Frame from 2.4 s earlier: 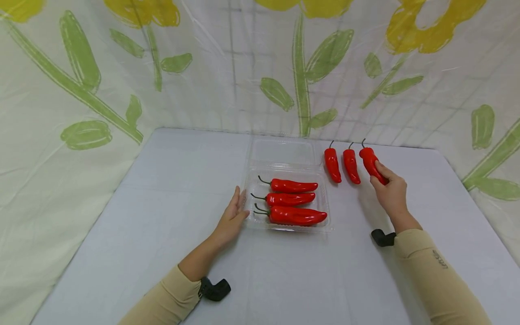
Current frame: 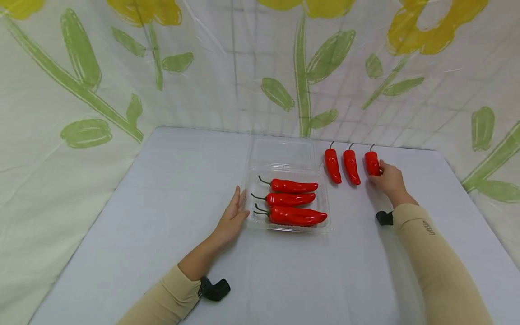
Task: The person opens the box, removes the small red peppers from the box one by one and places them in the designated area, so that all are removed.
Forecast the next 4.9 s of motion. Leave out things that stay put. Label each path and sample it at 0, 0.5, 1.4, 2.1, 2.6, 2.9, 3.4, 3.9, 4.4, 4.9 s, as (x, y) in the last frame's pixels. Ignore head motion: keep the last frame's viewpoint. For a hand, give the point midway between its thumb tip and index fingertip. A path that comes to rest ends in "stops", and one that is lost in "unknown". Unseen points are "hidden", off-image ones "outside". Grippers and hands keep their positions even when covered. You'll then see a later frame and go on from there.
right hand: (373, 169) (370, 170) (360, 166) (333, 176) (315, 183) (304, 187) (290, 198) (283, 211) (280, 217) (280, 217)

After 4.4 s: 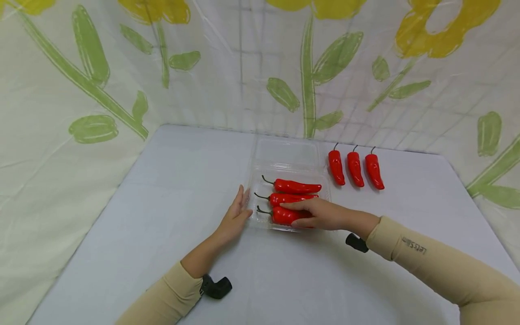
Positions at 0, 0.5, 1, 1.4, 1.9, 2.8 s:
red pepper: (292, 216) (293, 215) (298, 206) (305, 201) (317, 194) (348, 188)
right hand: (283, 217) (283, 217) (288, 205) (296, 197) (314, 192) (347, 185)

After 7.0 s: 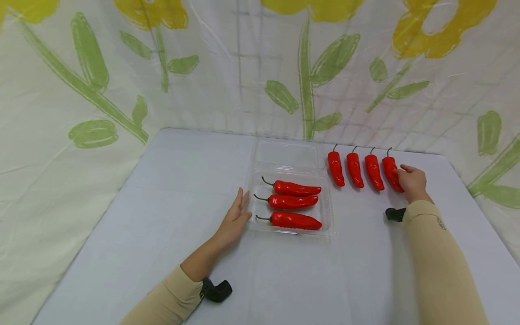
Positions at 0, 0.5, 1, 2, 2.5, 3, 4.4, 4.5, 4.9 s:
right hand: (400, 167) (396, 158) (375, 159) (332, 173) (301, 193) (288, 204) (286, 225) (285, 225) (282, 221)

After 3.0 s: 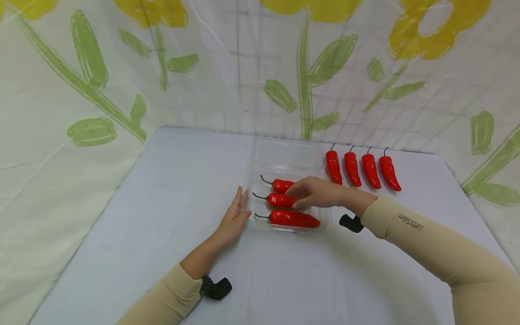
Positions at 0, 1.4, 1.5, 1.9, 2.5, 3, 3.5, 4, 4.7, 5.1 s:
red pepper: (293, 218) (293, 220) (292, 219) (288, 216) (292, 208) (297, 207) (309, 201) (332, 203) (353, 208) (349, 212)
right hand: (287, 202) (285, 223) (284, 223) (281, 219) (287, 212) (291, 210) (304, 200) (330, 203) (350, 206) (347, 210)

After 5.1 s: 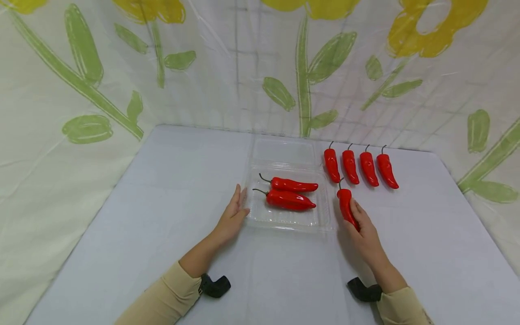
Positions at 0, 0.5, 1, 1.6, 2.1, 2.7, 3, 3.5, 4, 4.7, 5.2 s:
red pepper: (348, 209) (341, 217) (339, 217) (342, 220) (345, 231) stops
right hand: (345, 208) (337, 215) (334, 218) (336, 219) (336, 215) (316, 196) (300, 198) (286, 197) (283, 201) (275, 207) (275, 207)

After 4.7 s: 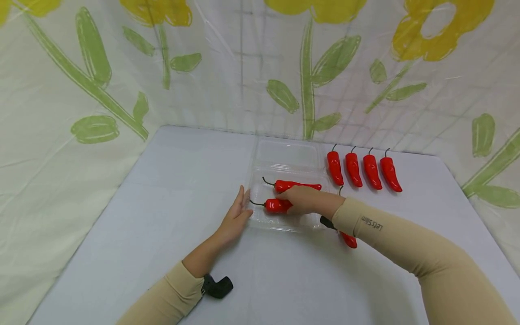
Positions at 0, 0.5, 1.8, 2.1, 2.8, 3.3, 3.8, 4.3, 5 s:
red pepper: (286, 206) (286, 206) (305, 199) (318, 198) (356, 211) (373, 211) (374, 215) (372, 217) (367, 223)
right hand: (278, 209) (278, 209) (304, 197) (318, 196) (359, 206) (375, 205) (379, 211) (376, 213) (369, 220)

